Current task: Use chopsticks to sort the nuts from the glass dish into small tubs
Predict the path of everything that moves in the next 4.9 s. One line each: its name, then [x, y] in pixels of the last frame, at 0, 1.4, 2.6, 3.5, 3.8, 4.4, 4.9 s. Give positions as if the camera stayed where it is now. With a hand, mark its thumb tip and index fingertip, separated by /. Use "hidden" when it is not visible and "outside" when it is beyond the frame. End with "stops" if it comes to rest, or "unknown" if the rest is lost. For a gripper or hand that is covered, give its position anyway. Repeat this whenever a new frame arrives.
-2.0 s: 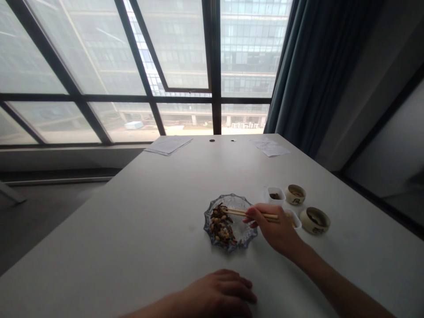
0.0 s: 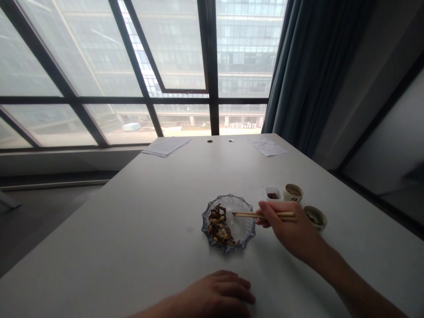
pair of wooden chopsticks: [264, 216] [250, 222] [333, 183] [250, 226] [249, 227] [253, 221] [324, 183]
small pale nut: hidden hidden hidden hidden hidden [221, 218] [285, 178]
right hand: [258, 202]/[256, 218] [241, 221]/[246, 233] [320, 171]/[320, 178] [240, 222]/[246, 240] [239, 224]/[244, 240] [247, 214]/[247, 231] [314, 173]/[310, 181]

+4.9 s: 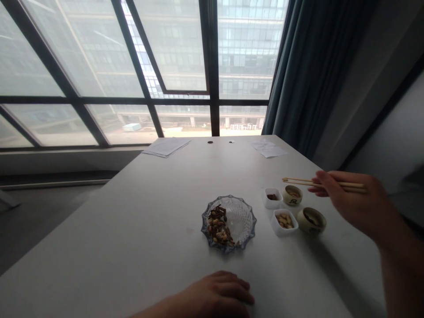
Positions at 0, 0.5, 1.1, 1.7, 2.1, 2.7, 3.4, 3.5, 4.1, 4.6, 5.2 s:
pair of wooden chopsticks: [323, 184] [334, 179] [271, 207] [243, 229] [247, 227] [351, 207] [302, 207] [286, 211] [248, 227] [283, 213] [345, 214]
small tan nut: hidden hidden hidden hidden [217, 219] [286, 205] hidden hidden hidden hidden hidden
small tan nut: hidden hidden hidden hidden hidden hidden hidden hidden [220, 224] [238, 205] hidden
right hand: [313, 174]/[310, 182] [325, 167]/[322, 174] [266, 200]/[264, 215] [239, 233]/[239, 241] [243, 224]/[244, 239] [332, 188]/[327, 203] [294, 195]/[286, 206] [280, 201]/[274, 213] [240, 221]/[243, 240] [278, 203]/[270, 212] [326, 198]/[322, 210]

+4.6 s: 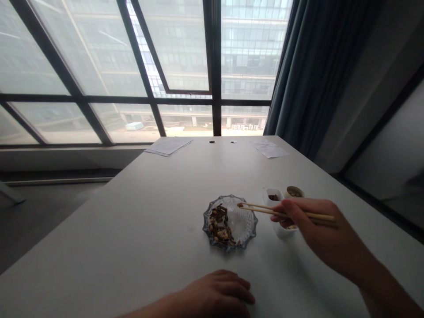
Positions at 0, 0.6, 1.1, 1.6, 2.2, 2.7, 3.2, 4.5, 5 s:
pair of wooden chopsticks: [285, 213] [347, 216] [294, 213] [257, 236] [255, 235] [339, 212] [336, 209] [254, 231] [296, 224]
small tan nut: hidden hidden hidden hidden [224, 234] [268, 205] hidden hidden hidden
right hand: [280, 204]/[272, 213] [329, 199]/[324, 211] [285, 202]/[279, 212] [248, 234]/[255, 250] [246, 227]/[253, 249] [329, 200]/[320, 207] [320, 199]/[321, 208] [248, 225]/[252, 245] unknown

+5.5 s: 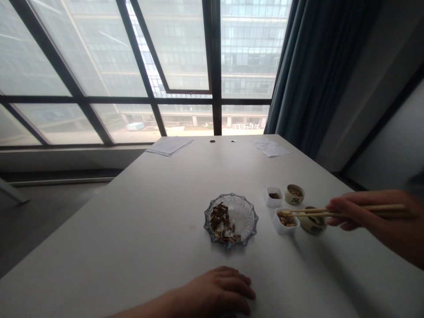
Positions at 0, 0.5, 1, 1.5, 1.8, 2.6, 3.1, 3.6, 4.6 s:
pair of wooden chopsticks: [344, 212] [333, 202] [254, 222] [257, 219] [302, 195] [290, 200] [255, 216] [260, 213] [280, 200]
small brown nut: hidden hidden hidden [226, 217] [253, 189] hidden hidden hidden hidden
left hand: outside outside outside outside stops
right hand: [332, 200]/[327, 209] [320, 189]/[313, 199] [246, 218]/[249, 233] [251, 212]/[250, 228] [294, 186]/[288, 191] [282, 191]/[276, 200] [250, 208]/[248, 220] [257, 200]/[253, 210] [275, 191]/[268, 199]

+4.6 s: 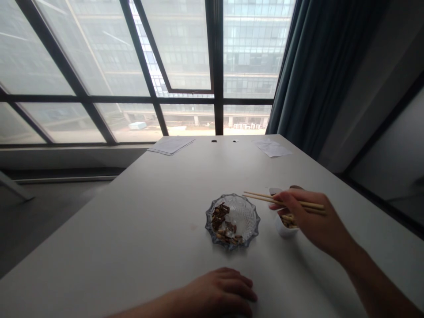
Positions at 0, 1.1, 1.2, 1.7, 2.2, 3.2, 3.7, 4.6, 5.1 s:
pair of wooden chopsticks: [283, 201] [252, 217] [266, 208] [345, 183] [338, 182] [251, 222] [251, 219] [305, 209] [347, 202]
small round nut: hidden [219, 209] [228, 197] hidden hidden hidden hidden hidden hidden
right hand: [278, 193]/[271, 201] [251, 209]/[246, 221] [265, 200]/[258, 209] [334, 169]/[333, 178] [330, 168]/[323, 177] [245, 217]/[245, 232] [247, 211]/[244, 224] unknown

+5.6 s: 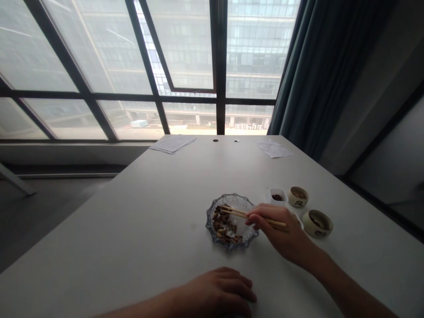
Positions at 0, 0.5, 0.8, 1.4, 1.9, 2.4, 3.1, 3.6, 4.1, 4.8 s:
pair of wooden chopsticks: [252, 217] [246, 223] [246, 223] [310, 188] [349, 180] [280, 206] [260, 215] [329, 185] [317, 187] [257, 221]
small round nut: hidden [217, 215] [217, 215] [262, 178] hidden hidden hidden hidden hidden hidden
small dark nut: hidden hidden hidden hidden hidden hidden [229, 215] [280, 181] hidden hidden
right hand: [251, 215]/[248, 226] [242, 224]/[239, 230] [243, 224]/[240, 231] [303, 179]/[298, 184] [340, 165]/[338, 176] [275, 198]/[271, 208] [255, 208]/[253, 222] [322, 171]/[317, 179] [311, 177]/[305, 183] [251, 216]/[251, 231]

